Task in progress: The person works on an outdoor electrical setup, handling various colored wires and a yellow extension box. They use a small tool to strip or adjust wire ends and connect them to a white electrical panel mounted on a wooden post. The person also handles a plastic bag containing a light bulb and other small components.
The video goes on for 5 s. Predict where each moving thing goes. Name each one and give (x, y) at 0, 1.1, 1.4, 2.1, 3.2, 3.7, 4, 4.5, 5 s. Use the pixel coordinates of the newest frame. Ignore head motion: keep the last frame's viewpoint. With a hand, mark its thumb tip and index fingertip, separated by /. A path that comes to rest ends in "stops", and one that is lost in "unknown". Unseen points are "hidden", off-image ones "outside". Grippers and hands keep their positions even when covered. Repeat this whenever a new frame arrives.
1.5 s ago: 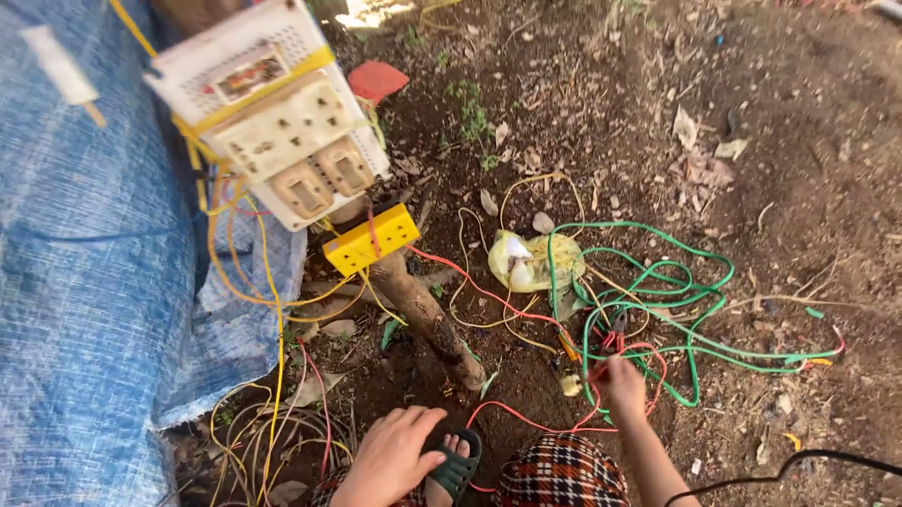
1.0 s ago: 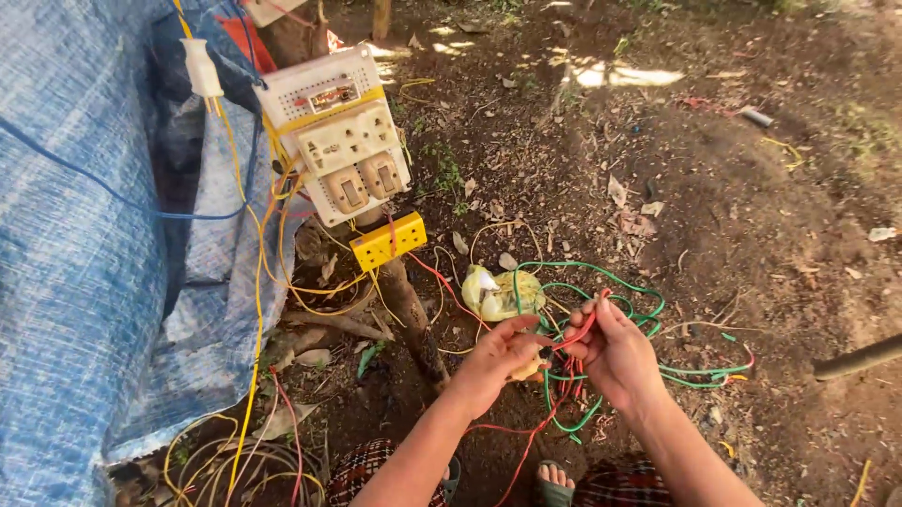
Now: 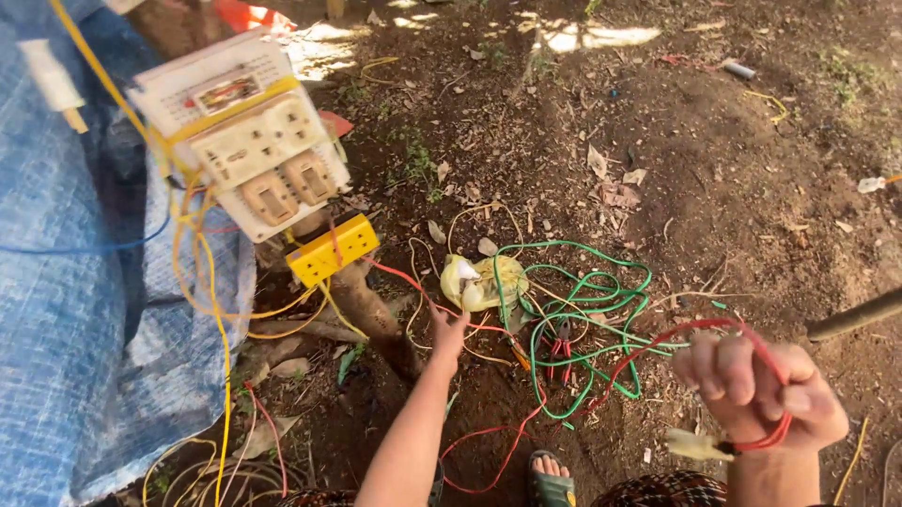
red wire with plug: (541, 406) (586, 301) (485, 238) (421, 273) (518, 309) (424, 451) outside outside outside
left hand: (466, 314)/(428, 303) (565, 292)/(562, 305) (432, 221)/(469, 227) (316, 296)/(349, 320) (493, 291)/(520, 302) (191, 489)/(234, 488) outside outside unknown
right hand: (789, 401)/(766, 425) (624, 330)/(605, 306) (561, 370)/(558, 322) (527, 304)/(524, 316) (543, 402)/(528, 359) (669, 265)/(633, 285) (721, 266)/(699, 287) (597, 271)/(616, 269) (554, 301)/(528, 291)

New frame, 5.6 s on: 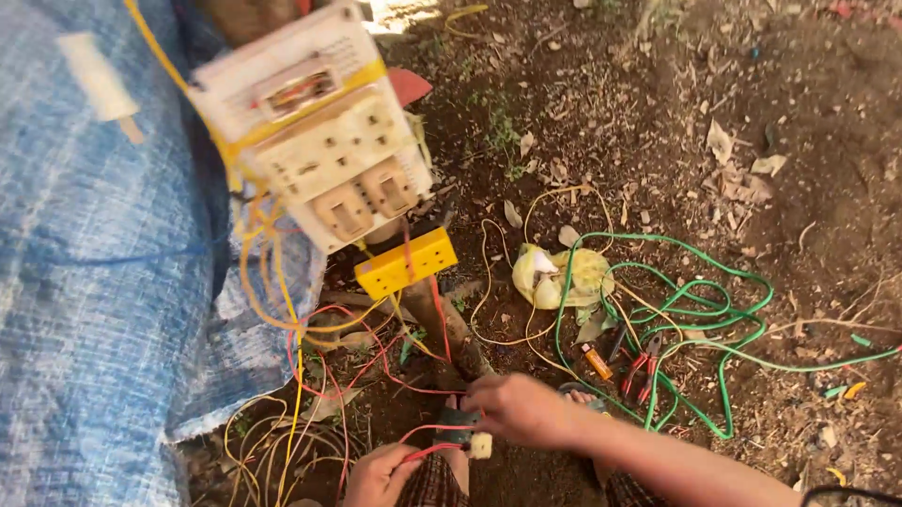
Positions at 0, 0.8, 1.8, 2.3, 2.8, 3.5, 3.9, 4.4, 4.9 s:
red wire with plug: (388, 369) (492, 369) (495, 356) (497, 360) (481, 396) (482, 404) stops
green cable: (688, 310) (688, 310) (688, 310) (695, 309) (716, 330) (696, 301) stops
yellow plastic bag with light bulbs: (561, 276) (561, 276) (561, 276) (561, 276) (561, 276) (560, 279) (559, 300) (560, 292) (560, 292)
left hand: (418, 458)/(422, 459) (478, 451)/(487, 445) (486, 452)/(502, 441) (489, 452)/(505, 437) (459, 471)/(469, 465) stops
right hand: (474, 426)/(474, 417) (581, 331)/(561, 316) (600, 306)/(612, 282) (591, 321)/(596, 319) (736, 361)/(769, 333) (561, 340)/(554, 319) (558, 371)/(552, 358) (572, 321)/(577, 312) (565, 352)/(560, 350)

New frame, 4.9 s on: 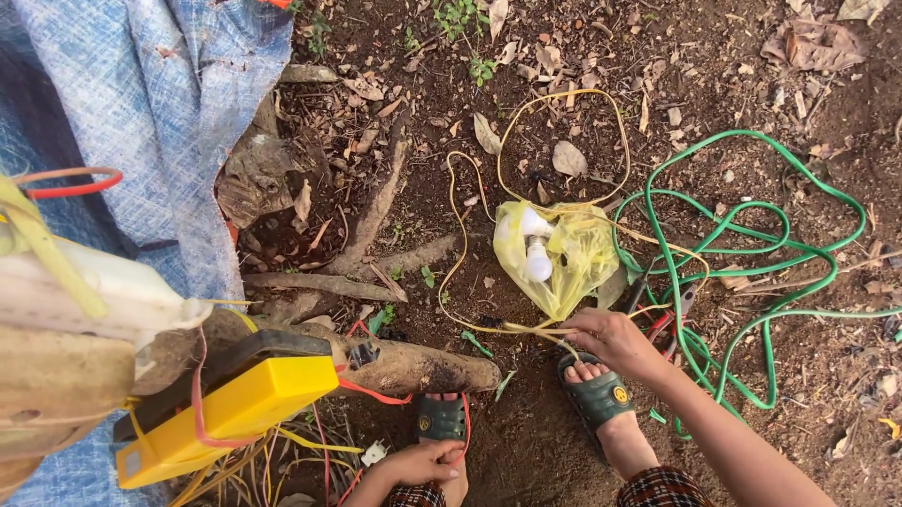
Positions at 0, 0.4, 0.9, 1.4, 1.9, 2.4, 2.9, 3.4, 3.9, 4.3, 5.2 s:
red wire with plug: (467, 415) (467, 416) (465, 415) (466, 415) (465, 413) (267, 463) stops
thin yellow wire: (558, 94) (559, 93) (559, 93) (559, 93) (556, 92) (551, 94) (564, 91) (570, 93) (583, 339) outside (474, 327)
orange lighter: (617, 332) (617, 332) (617, 332) (617, 332) (617, 332) (617, 332) (615, 326) (620, 332) (701, 430) outside outside
left hand: (456, 472)/(465, 446) (456, 473)/(465, 447) (455, 472)/(465, 446) (455, 472)/(465, 446) (455, 472)/(465, 445) (514, 457)/(522, 396) (502, 404)/(519, 397) (498, 411)/(506, 403) outside outside outside
right hand: (566, 337)/(560, 330) (590, 310)/(588, 282) (575, 322)/(575, 321) (598, 277)/(589, 259) (549, 331)/(528, 312) (514, 427)/(527, 428) (613, 334)/(623, 325) (622, 337)/(620, 332) (650, 409)/(652, 412) outside outside

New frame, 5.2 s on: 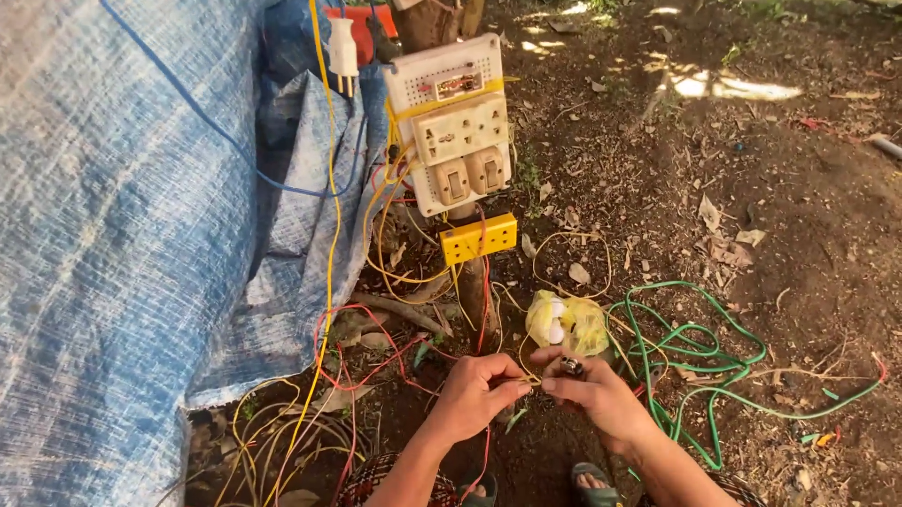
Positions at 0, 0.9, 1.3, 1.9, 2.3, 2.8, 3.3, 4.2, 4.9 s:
orange lighter: (571, 368) (615, 368) (579, 407) (590, 403) (585, 420) (611, 378) (584, 407) (582, 420) (585, 423)
left hand: (528, 385)/(522, 391) (541, 395)/(537, 405) (546, 396)/(538, 415) (544, 393)/(542, 412) (553, 408)/(545, 429) (549, 394)/(545, 400) (548, 394)/(547, 403) (551, 405)/(546, 411) (547, 402)/(544, 411)
right hand: (542, 386)/(531, 362) (578, 380)/(577, 382) (597, 396)/(559, 383) (579, 393)/(567, 379) (604, 404)/(566, 398) (581, 396)/(577, 391) (564, 405)/(563, 399) (590, 409)/(562, 398) (559, 409)/(559, 397)

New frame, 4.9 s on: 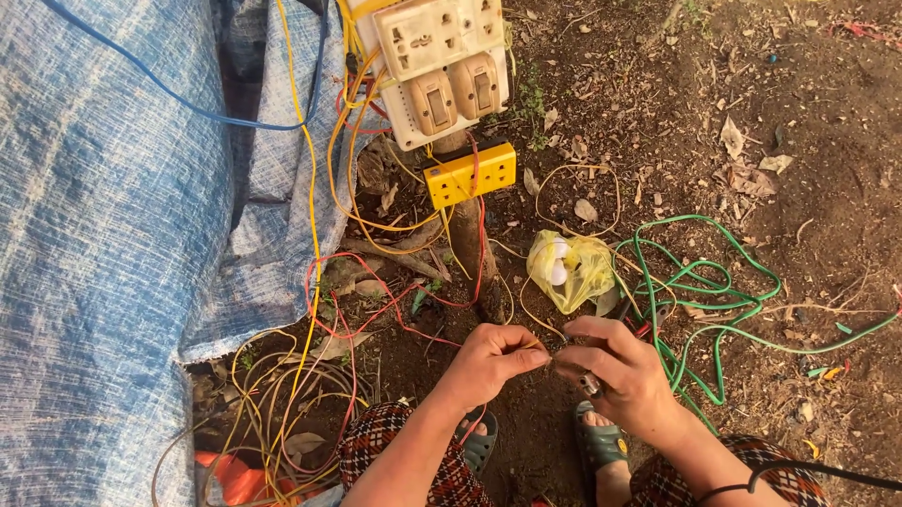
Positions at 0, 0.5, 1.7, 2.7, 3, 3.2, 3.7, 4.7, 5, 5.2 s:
orange lighter: (591, 384) (594, 360) (599, 356) (592, 356) (611, 345) (624, 341) (601, 346) (573, 341) stops
left hand: (548, 357)/(544, 366) (554, 365)/(550, 363) (552, 351)/(548, 367) (560, 363)/(545, 383) (563, 365)/(553, 384) (561, 364)/(555, 380) (526, 330)/(541, 316) (545, 325)/(544, 317) (550, 323)/(551, 319) (551, 322)/(552, 318)
right hand: (561, 366)/(561, 354) (561, 365)/(565, 367) (567, 361)/(571, 360) (565, 354)/(565, 346) (577, 346)/(579, 346) (590, 339)/(588, 334) (570, 348)/(563, 334) (543, 339)/(541, 336) (550, 340)/(548, 340) (551, 340)/(550, 341)

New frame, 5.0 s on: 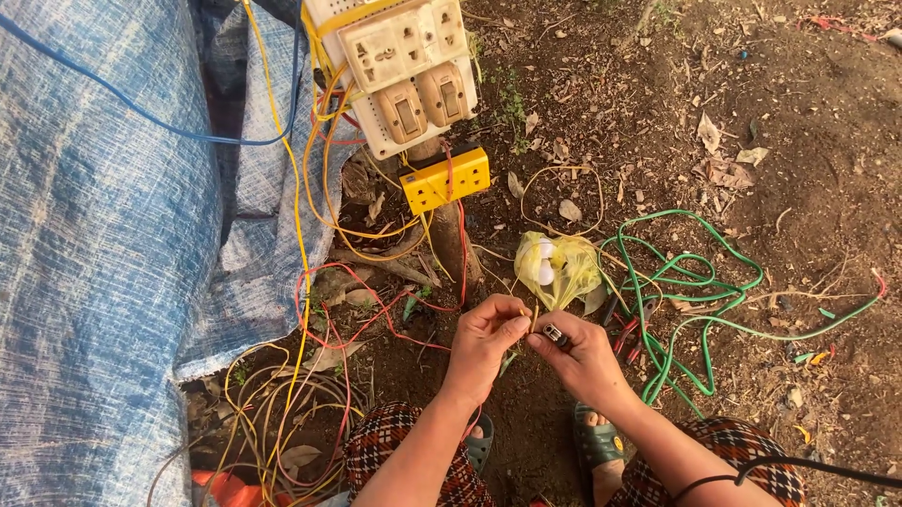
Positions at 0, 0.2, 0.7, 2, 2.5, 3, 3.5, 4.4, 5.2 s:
orange lighter: (555, 335) (557, 338) (559, 338) (560, 343) (555, 354) (554, 355) (558, 347) (557, 348) (565, 341)
left hand: (529, 319)/(529, 316) (529, 318)/(530, 315) (516, 314)/(518, 317) (508, 312)/(519, 305) (520, 327)/(529, 327) (518, 323)/(520, 327) (518, 314)/(529, 313) (511, 307)/(522, 312) (511, 307)/(525, 310)
right hand: (530, 336)/(528, 336) (531, 336)/(530, 337) (535, 337)/(536, 340) (530, 345)/(535, 346) (524, 361)/(528, 363) (523, 363)/(527, 366) (528, 354)/(530, 355) (529, 356)/(532, 358) (537, 344)/(538, 342)

